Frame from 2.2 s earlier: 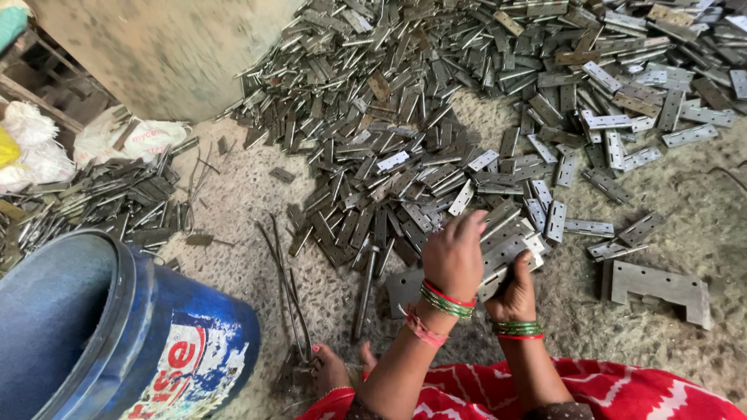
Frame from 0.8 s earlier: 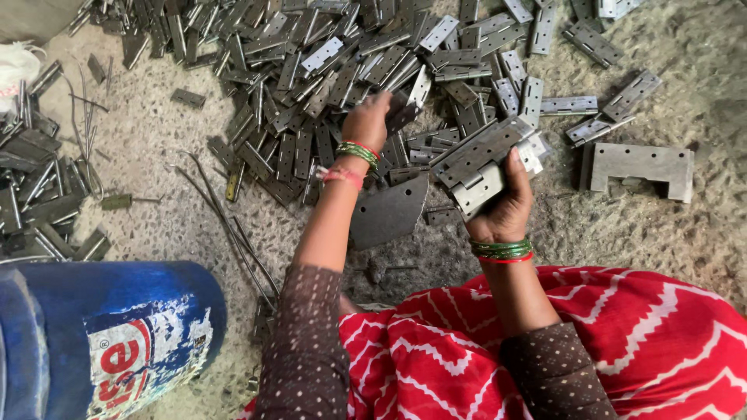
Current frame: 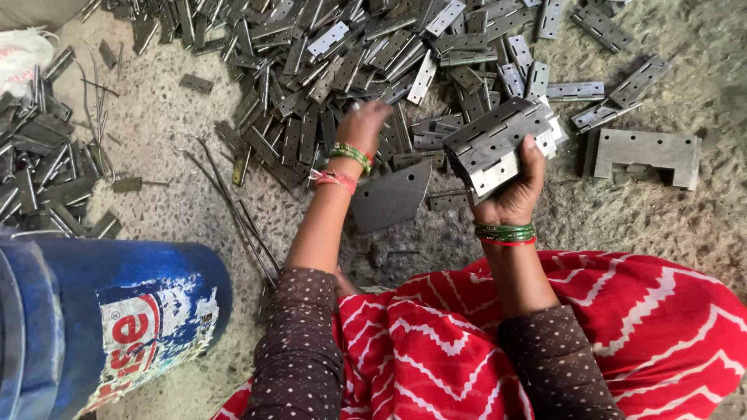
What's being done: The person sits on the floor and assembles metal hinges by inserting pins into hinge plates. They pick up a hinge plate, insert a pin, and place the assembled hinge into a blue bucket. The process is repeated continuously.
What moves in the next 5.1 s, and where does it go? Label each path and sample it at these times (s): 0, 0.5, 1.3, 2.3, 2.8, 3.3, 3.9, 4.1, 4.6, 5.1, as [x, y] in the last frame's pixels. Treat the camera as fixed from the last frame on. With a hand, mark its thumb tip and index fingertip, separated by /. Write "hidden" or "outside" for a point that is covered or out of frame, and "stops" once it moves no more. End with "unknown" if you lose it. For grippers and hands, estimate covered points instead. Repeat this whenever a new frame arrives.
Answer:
stack of metal hinges: [502, 145] [497, 147] [492, 149] [480, 150] [496, 132] [497, 130] [497, 138] [484, 147] [454, 174] [399, 167]
left hand: [379, 119]/[393, 110] [372, 142]/[382, 132] [401, 197]/[404, 185] [399, 156]/[383, 139] [488, 156]/[479, 117] [501, 160]/[490, 123] [456, 118]/[470, 98] [436, 139]/[438, 107] [443, 183]/[430, 149] [392, 199]/[372, 184]
right hand: [531, 141]/[515, 120] [524, 141]/[512, 125] [519, 137]/[507, 120] [504, 138]/[494, 118] [517, 138]/[497, 115] [523, 133]/[499, 113] [512, 141]/[498, 118] [510, 142]/[495, 129] [454, 162]/[446, 148] [385, 189]/[402, 153]

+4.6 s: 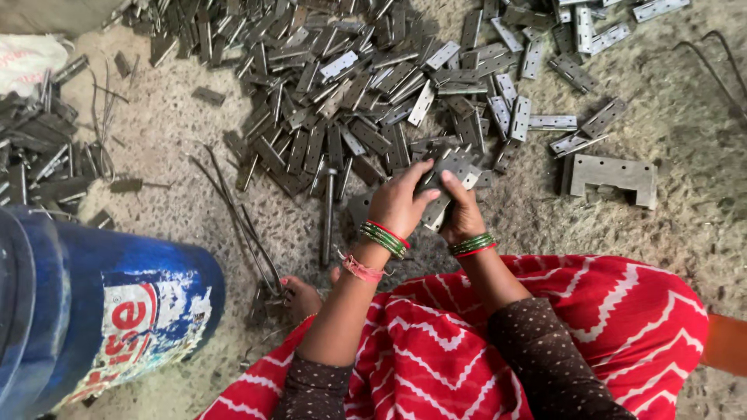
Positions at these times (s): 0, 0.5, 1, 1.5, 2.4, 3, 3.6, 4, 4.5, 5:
stack of metal hinges: [447, 187] [399, 181] [388, 191] stops
long steel bolt: [328, 216] [328, 216] [325, 198] [331, 199] [329, 131] [363, 147] [367, 181] [354, 164] [378, 165] [391, 180]
left hand: [438, 193]/[428, 162] [385, 210]/[368, 195] [331, 219]/[328, 213] [340, 212]/[325, 213] [336, 208]/[311, 190] [361, 213]/[344, 188] [362, 217]/[352, 191] [356, 215]/[342, 193] [369, 216]/[359, 190] [379, 221]/[372, 194]
right hand: [447, 176]/[439, 165] [381, 199]/[398, 169] [374, 216]/[385, 175] [376, 213]/[387, 174] [380, 215]/[390, 176] stops

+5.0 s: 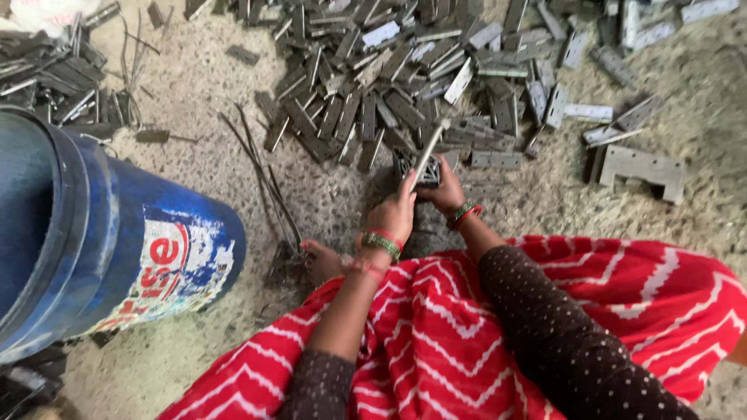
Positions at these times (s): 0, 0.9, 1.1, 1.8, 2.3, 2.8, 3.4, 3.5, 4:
stack of metal hinges: [419, 169] [420, 167] [419, 186] [274, 165] [4, 284] hidden hidden hidden hidden
long steel bolt: [425, 159] [337, 188] stops
left hand: [414, 195]/[412, 167] [408, 197]/[396, 154] [403, 193]/[405, 168] [244, 188]/[264, 156] [164, 208]/[187, 174] [276, 159]/[285, 153] [416, 126]/[420, 122] [417, 126]/[420, 124] [416, 150]/[419, 134]
right hand: [414, 192]/[426, 156] [416, 191]/[424, 167] [427, 186]/[420, 181] [333, 203]/[339, 132] [353, 222]/[349, 166] [540, 157]/[529, 153] [559, 137]/[551, 136] [561, 138]/[554, 136] [533, 143]/[530, 142]

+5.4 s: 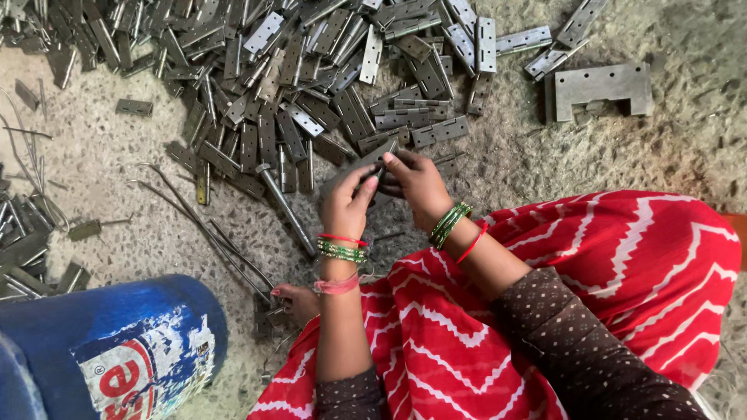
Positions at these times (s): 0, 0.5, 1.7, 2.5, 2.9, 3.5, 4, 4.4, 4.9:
stack of metal hinges: [378, 167] [448, 121] [439, 139] [437, 157] [397, 176] [386, 175] [387, 176] [378, 168] [502, 119]
left hand: [375, 178]/[374, 168] [395, 115]/[393, 104] [371, 185]/[365, 169] [359, 198]/[351, 177] [376, 195]/[363, 173] [370, 200]/[357, 177] [354, 194]/[350, 172] [338, 188]/[333, 171] [399, 113]/[409, 103]
right hand: [390, 156]/[383, 159] [479, 113]/[463, 104] [466, 124]/[452, 120] [424, 142]/[427, 134] [390, 163]/[395, 160] [381, 169]/[385, 156] [380, 172]/[384, 152] [396, 160]/[372, 152] [508, 102]/[505, 98]

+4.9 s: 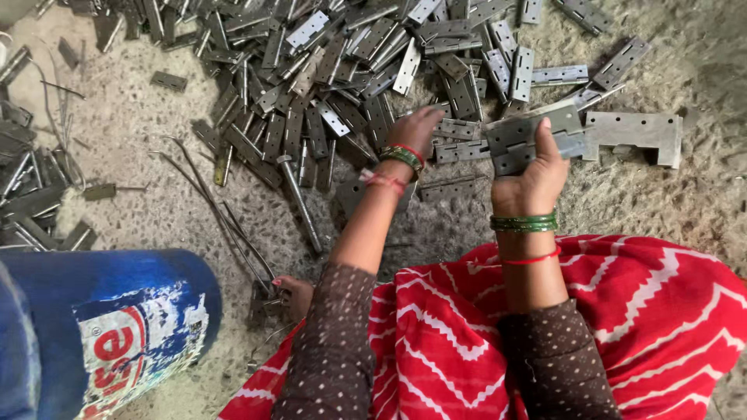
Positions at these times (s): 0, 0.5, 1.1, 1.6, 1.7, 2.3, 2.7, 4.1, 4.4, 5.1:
stack of metal hinges: [535, 139] [513, 136] [479, 159] [455, 161] [470, 155] [477, 146] [471, 157] [418, 183] [431, 179] [456, 163]
left hand: [428, 122]/[439, 113] [402, 143]/[405, 127] [383, 191]/[382, 176] [406, 146]/[403, 135] [396, 124]/[387, 116] [372, 125]/[364, 118] [368, 193]/[363, 162] [388, 191]/[377, 172] [357, 154]/[350, 141] [323, 140]/[316, 134]
right hand: [543, 123]/[540, 119] [526, 123]/[516, 120] [488, 144]/[483, 139] [478, 137]/[462, 132] [478, 137]/[475, 128] [483, 133]/[485, 121] [477, 142]/[473, 139] [443, 161]/[412, 163] [449, 159]/[430, 155] [461, 146]/[455, 143]

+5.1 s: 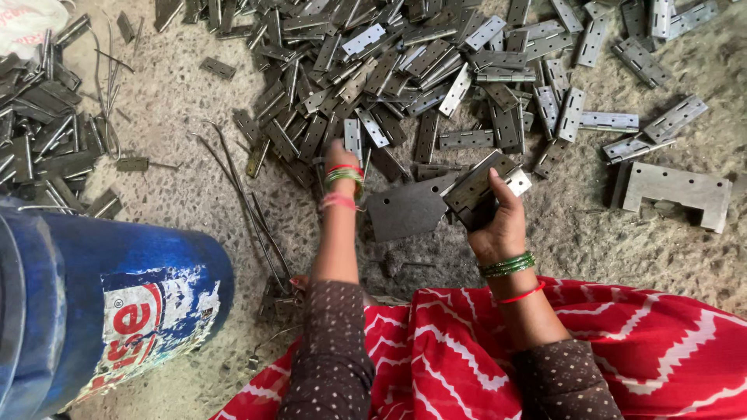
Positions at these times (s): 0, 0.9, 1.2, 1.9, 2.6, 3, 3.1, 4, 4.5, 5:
stack of metal hinges: [486, 189] [466, 207] [455, 211] [447, 211] [463, 209] [464, 202] [465, 198] [462, 227] [468, 208] [481, 193]
left hand: [351, 146]/[345, 140] [395, 209]/[387, 196] [435, 216]/[427, 187] [426, 209]/[418, 192] [405, 124]/[401, 114] [371, 83]/[369, 82] [374, 92]/[372, 90] [382, 220]/[383, 202] [415, 121]/[405, 103] [422, 80]/[420, 80]
right hand: [493, 173]/[487, 169] [470, 188]/[465, 185] [453, 200]/[449, 192] [445, 206]/[450, 190] [474, 194]/[463, 190] [478, 186]/[469, 184] [478, 185]/[471, 182] [472, 204]/[462, 196] [483, 194]/[472, 188] [506, 184]/[497, 182]

